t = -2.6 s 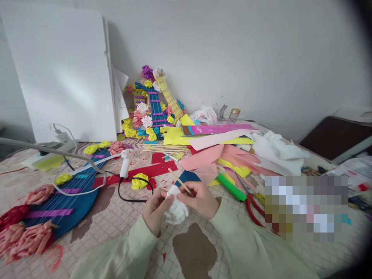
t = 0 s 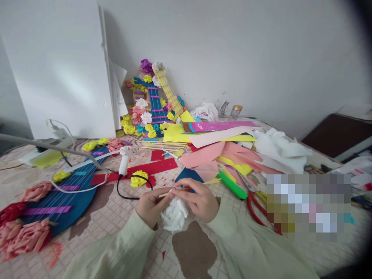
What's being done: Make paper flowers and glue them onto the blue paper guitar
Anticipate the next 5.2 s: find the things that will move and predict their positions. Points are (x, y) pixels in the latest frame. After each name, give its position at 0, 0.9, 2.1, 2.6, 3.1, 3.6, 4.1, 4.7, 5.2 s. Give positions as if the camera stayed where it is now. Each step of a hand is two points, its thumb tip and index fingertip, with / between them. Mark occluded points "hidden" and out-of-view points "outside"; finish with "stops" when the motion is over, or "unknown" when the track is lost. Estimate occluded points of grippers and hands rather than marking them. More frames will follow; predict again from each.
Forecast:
white paper flower: (174, 213) (173, 211) (173, 211) (173, 212) (174, 213) (173, 210) (172, 206) (172, 199) (171, 196)
thin wooden stick: (174, 191) (173, 192) (177, 194) (176, 193) (177, 195) (179, 196) (179, 195) (183, 193) (184, 194)
right hand: (184, 194)/(171, 193) (187, 195)/(172, 194) (178, 196)/(180, 198) (178, 195)/(181, 201) (178, 195)/(183, 204) (177, 198)/(178, 200) (178, 197)/(179, 197) (180, 194)/(180, 194) (181, 197)/(182, 195)

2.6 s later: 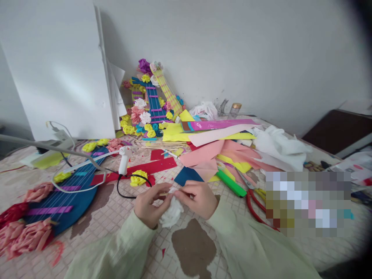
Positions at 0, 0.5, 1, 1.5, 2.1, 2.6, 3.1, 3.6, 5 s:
white paper flower: (172, 210) (173, 211) (172, 208) (171, 204) (171, 198) (170, 194) (168, 193) (170, 198) (170, 199)
thin wooden stick: (175, 191) (176, 193) (178, 194) (178, 194) (182, 192) (183, 193) (182, 193) (182, 192) hidden
left hand: (170, 196)/(171, 187) (170, 197)/(171, 188) (171, 196)/(170, 188) (171, 195)/(170, 188) (174, 197)/(173, 194) stops

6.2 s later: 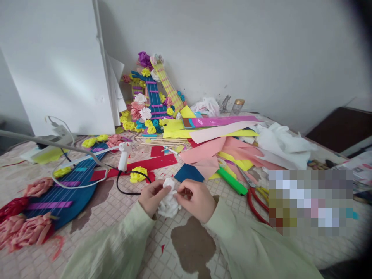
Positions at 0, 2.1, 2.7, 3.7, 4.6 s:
white paper flower: (169, 199) (186, 172) (179, 176) stops
white hot glue gun: (123, 157) (156, 183) (169, 207) (169, 208) (171, 212)
left hand: (173, 188)/(171, 187) (162, 188)/(160, 191) (164, 212)/(164, 202) (162, 212)/(161, 210) (163, 215)/(162, 216)
right hand: (178, 195)/(180, 197) (197, 166)/(196, 171) (191, 173)/(190, 176) (191, 175)/(189, 178) (190, 176)/(188, 178)

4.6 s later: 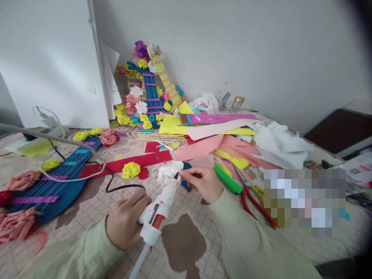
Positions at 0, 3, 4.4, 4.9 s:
white paper flower: (170, 174) (175, 174) (160, 191) (155, 189)
thin wooden stick: hidden hidden (169, 186) (177, 194)
white hot glue gun: (160, 210) (114, 155) stops
left hand: (152, 213)/(151, 214) (112, 203)/(113, 183) (167, 196)/(166, 195) (162, 188)/(160, 190)
right hand: (183, 173)/(181, 175) (187, 170)/(186, 173) (170, 191)/(174, 192) (168, 191)/(166, 197)

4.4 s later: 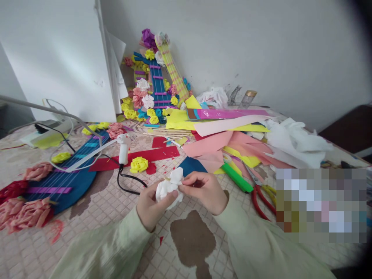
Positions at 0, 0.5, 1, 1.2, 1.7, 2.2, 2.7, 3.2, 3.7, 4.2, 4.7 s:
white paper flower: (170, 188) (165, 185) (165, 185) (165, 185) (164, 184) (152, 180) (176, 202) (176, 198) (177, 196) (173, 211) (175, 203)
thin wooden stick: (179, 183) (187, 191) (186, 189) (185, 188) (183, 186) (199, 167) (186, 181) (184, 173) (187, 176) (177, 186) (175, 185)
left hand: (177, 193)/(176, 191) (172, 184)/(169, 186) (171, 185)/(169, 188) (171, 186)/(169, 189) (169, 183)/(166, 186) (156, 177)/(155, 173) (185, 201)/(182, 201) (182, 198)/(181, 195) (182, 199)/(178, 198) (178, 194)/(179, 188) (177, 191)/(177, 184)
right hand: (180, 188)/(184, 189) (178, 187)/(176, 194) (178, 188)/(179, 184) (178, 188)/(180, 186) (179, 187)/(180, 191) (193, 177)/(195, 179) (180, 190)/(180, 194) (181, 187)/(184, 192) (181, 190)/(189, 195) (188, 185)/(187, 193) (185, 186)/(180, 185)

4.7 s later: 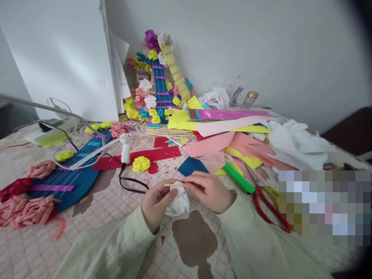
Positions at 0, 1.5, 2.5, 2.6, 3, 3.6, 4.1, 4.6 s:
right hand: (187, 185)/(182, 185) (184, 187)/(181, 187) (184, 187)/(181, 190) (184, 186)/(181, 189) (184, 188)/(181, 190) (185, 187)/(182, 190) (185, 188)/(184, 189) (187, 188)/(185, 197)

